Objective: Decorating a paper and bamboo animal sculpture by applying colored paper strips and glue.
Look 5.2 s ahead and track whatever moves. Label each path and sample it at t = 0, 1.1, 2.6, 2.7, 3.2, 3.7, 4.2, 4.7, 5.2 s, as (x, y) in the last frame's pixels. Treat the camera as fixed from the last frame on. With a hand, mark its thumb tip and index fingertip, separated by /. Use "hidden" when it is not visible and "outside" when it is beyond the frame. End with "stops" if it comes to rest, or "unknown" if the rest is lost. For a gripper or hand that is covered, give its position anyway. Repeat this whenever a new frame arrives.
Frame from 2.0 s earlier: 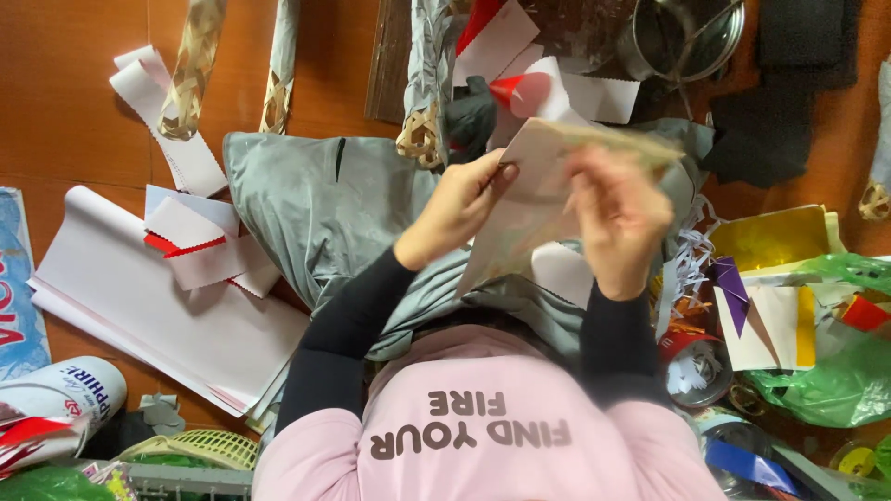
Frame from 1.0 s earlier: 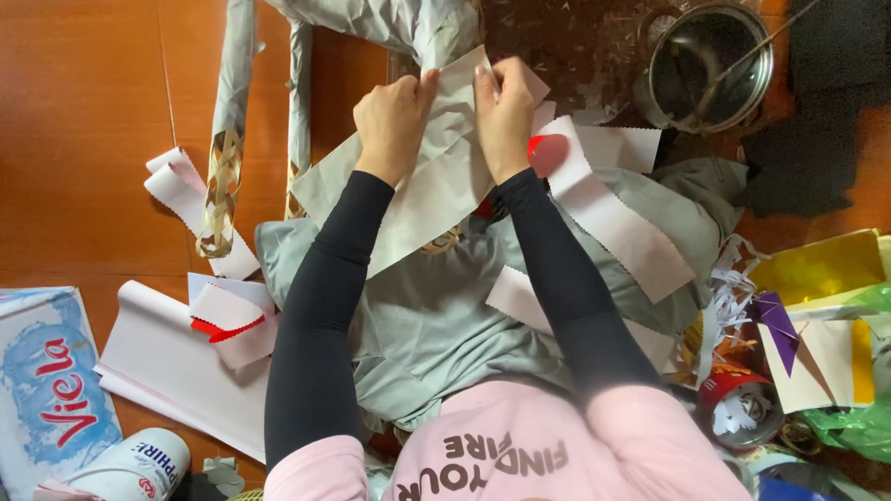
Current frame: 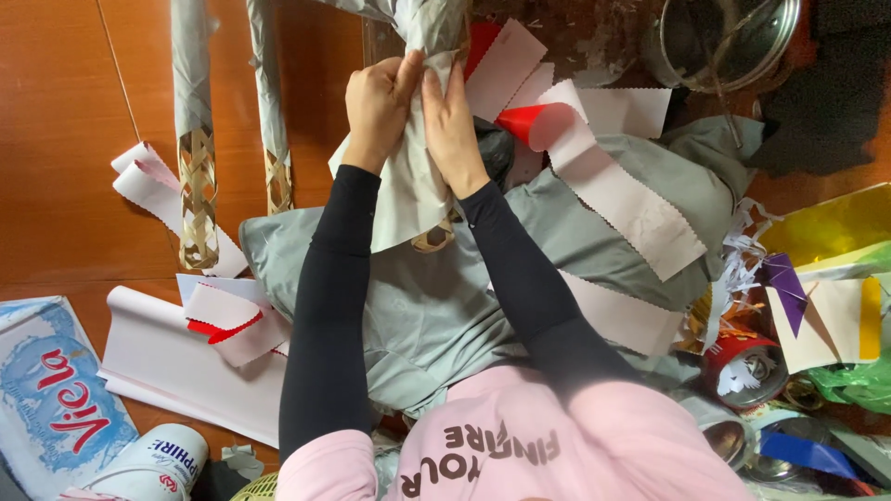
pale grey paper sheet: (411, 174) (428, 126) (427, 150) (421, 154) (434, 162) (439, 153) (434, 144) (437, 141) (429, 151)
black paper piece: (494, 150) (494, 150) (494, 150) (494, 150) (494, 150) (494, 150) (494, 150) (494, 150) (476, 146)
paper and bamboo animal sculpture: (425, 25) (425, 70) (412, 104) (412, 96) (425, 93) (422, 110) (422, 114) (428, 88) (412, 97)
left hand: (418, 50)/(411, 85) (445, 145)/(436, 106) (396, 157)/(405, 148) (391, 154)/(401, 139) (409, 142)/(424, 137) (419, 140)/(422, 132) (458, 160)/(445, 141) (446, 148)/(453, 144) (422, 139)/(444, 137)
right hand: (431, 72)/(454, 49) (472, 133)/(457, 109) (417, 239)/(400, 196) (444, 237)/(438, 204) (448, 248)/(440, 250) (444, 233)/(464, 213) (442, 231)/(445, 202) (415, 116)/(426, 86) (398, 44)/(408, 35)

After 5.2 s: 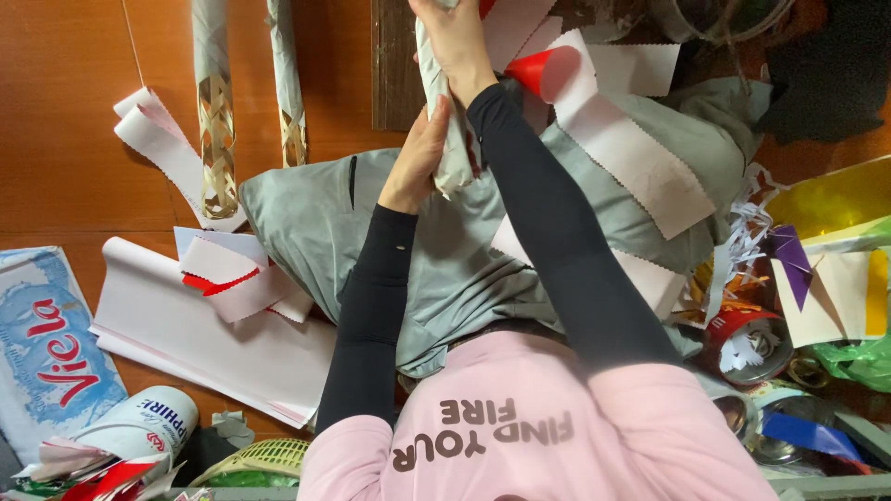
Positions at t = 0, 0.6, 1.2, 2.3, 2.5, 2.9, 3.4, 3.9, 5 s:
pale grey paper sheet: (445, 111) (429, 99) (434, 98) (441, 101) (443, 100) (446, 104) (450, 108) (448, 112) (437, 117)
black paper piece: (492, 100) (482, 93) (470, 180) (465, 198) (465, 191) (474, 187) (472, 194) (454, 202) (446, 198)
paper and bamboo animal sculpture: (434, 35) (420, 27) (419, 21) (424, 17) (432, 24) (438, 42) (445, 51) (444, 60) (440, 59)
left hand: (439, 95)/(461, 96) (397, 73)/(450, 106) (405, 74)/(459, 110) (420, 98)/(426, 113) (415, 131)/(402, 114) (391, 162)/(386, 159) (434, 199)/(444, 203) (421, 199)/(430, 184) (445, 210)/(437, 191)
right hand: outside (484, 117)/(503, 79) (486, 141)/(485, 141) (452, 128)/(443, 126) (456, 123)/(443, 121) (458, 120)/(446, 115) (457, 123)/(445, 118) (454, 126)/(444, 119) (449, 137)/(441, 122)

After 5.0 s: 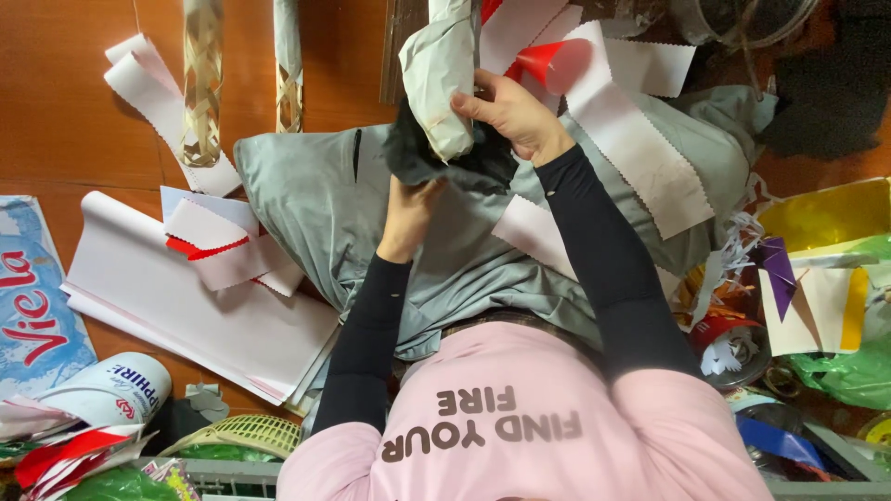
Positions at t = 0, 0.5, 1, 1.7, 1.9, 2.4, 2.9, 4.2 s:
pale grey paper sheet: (443, 77) (439, 76) (437, 78) (429, 64) (427, 60) (434, 34) stops
black paper piece: (445, 160) (422, 164) (419, 157) (451, 136) (453, 135) (452, 139) (460, 127) (446, 138)
paper and bamboo animal sculpture: (452, 14) (450, 13) (450, 16) (448, 18) (447, 14) outside outside outside
left hand: (439, 179)/(433, 158) (440, 172)/(430, 149) (446, 176)/(438, 168) (433, 119)/(423, 94) (436, 114)/(422, 77) (459, 111)/(459, 80) (457, 104)/(461, 83) (452, 106)/(461, 92)
right hand: (454, 98)/(445, 85) (463, 142)/(440, 125) (470, 177)/(470, 169) (456, 105)/(462, 97) (447, 96)/(455, 86) (440, 85)/(454, 78) (499, 147)/(499, 137) (468, 122)/(463, 101)

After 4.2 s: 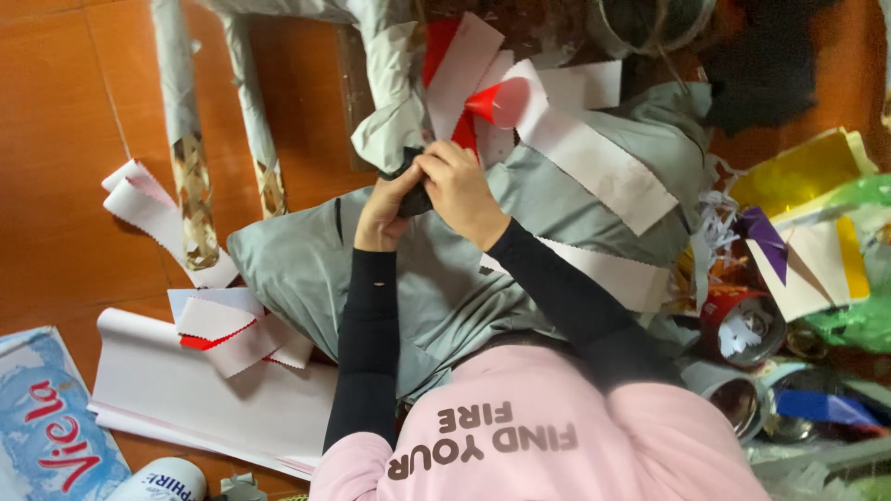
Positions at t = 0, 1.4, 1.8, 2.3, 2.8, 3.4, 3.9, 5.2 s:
black paper piece: (414, 192) (418, 200) (388, 155) (365, 124) (347, 144) (354, 183) (321, 164) (321, 164)
red paper strip with white back: (578, 146) (549, 82) (563, 83) (550, 83) (550, 75) (468, 129) (462, 137) (454, 134)
paper and bamboo animal sculpture: (369, 28) outside outside outside outside (357, 23) (352, 28) (355, 43)
left hand: (416, 165)/(422, 151) (416, 165)/(425, 147) (415, 160)/(423, 139) (414, 160)/(422, 140) (413, 150)/(418, 154) (378, 137)/(413, 134) (369, 200)/(357, 196) (360, 165)/(367, 159)
right hand: (431, 174)/(421, 158) (604, 97)/(612, 55) outside outside outside (405, 173)/(387, 140) (398, 174)/(380, 142) (435, 143)/(435, 130)

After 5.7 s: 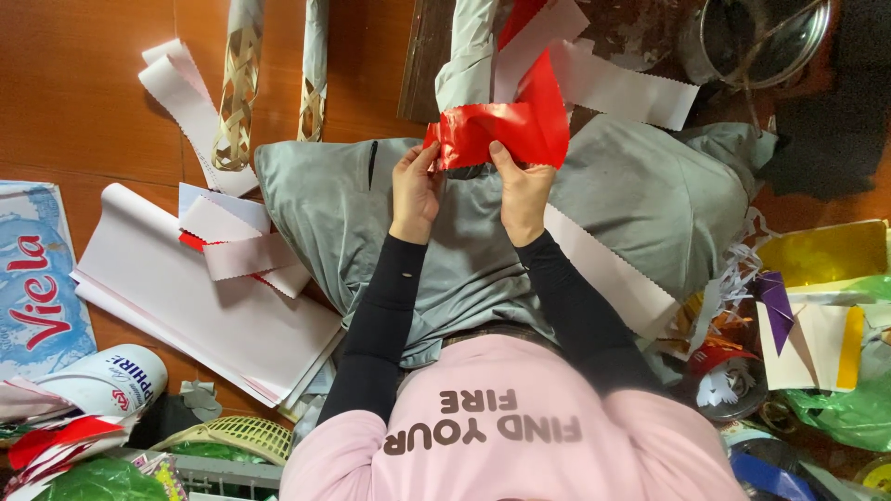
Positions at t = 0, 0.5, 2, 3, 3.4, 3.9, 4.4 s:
red paper strip with white back: (518, 128) (512, 128) (577, 112) (546, 103) (468, 96) (463, 96) (508, 103)
paper and bamboo animal sculpture: (475, 21) (475, 21) outside outside outside outside outside
left hand: (431, 141)/(429, 146) (433, 147)/(431, 127) (465, 132)/(455, 92) (462, 153)/(418, 109) (406, 138)/(340, 111) (562, 7)/outside (491, 121)/(446, 75)
right hand: (494, 143)/(502, 131) (494, 144)/(499, 130) (476, 119)/(501, 78) (466, 105)/(455, 109) (464, 108)/(455, 110) (463, 144)/(466, 100) (507, 110)/(502, 106)

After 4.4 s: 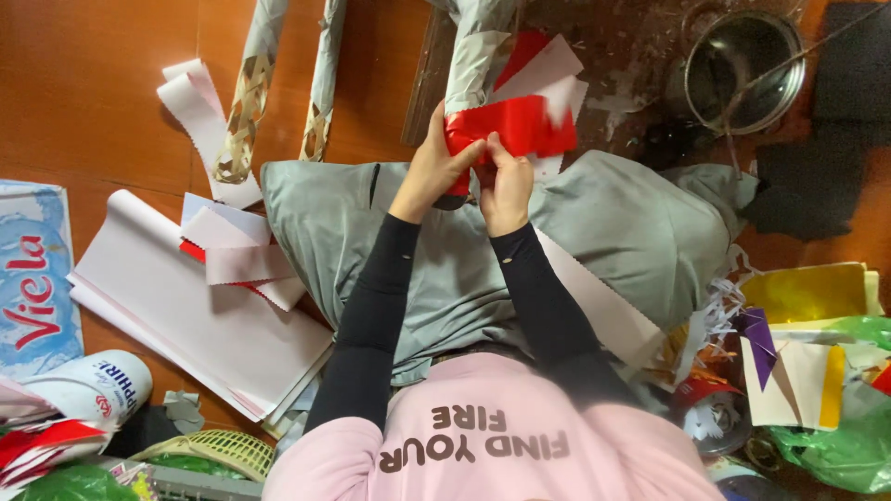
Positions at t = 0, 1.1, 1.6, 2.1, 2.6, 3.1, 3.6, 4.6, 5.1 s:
red paper strip with white back: (498, 128) (463, 144) (450, 146) (494, 93) (493, 109) (461, 127) (450, 120) (486, 87) (463, 150)
paper and bamboo animal sculpture: (482, 22) (481, 18) outside outside outside outside outside outside outside
left hand: (482, 144)/(442, 99) (487, 163)/(467, 114) (447, 126)/(371, 75) (555, 112)/(609, 70) (478, 126)/(444, 90) (487, 132)/(445, 74) (403, 11)/outside (484, 97)/(456, 53) (483, 114)/(442, 51)
right hand: (497, 135)/(493, 131) (450, 108)/(449, 110) (457, 104)/(449, 94) (484, 102)/(496, 85) (494, 114)/(490, 109) (468, 49)/(443, 63) (465, 65)/(465, 52) (564, 86)/(560, 80) (464, 24)/(461, 60)

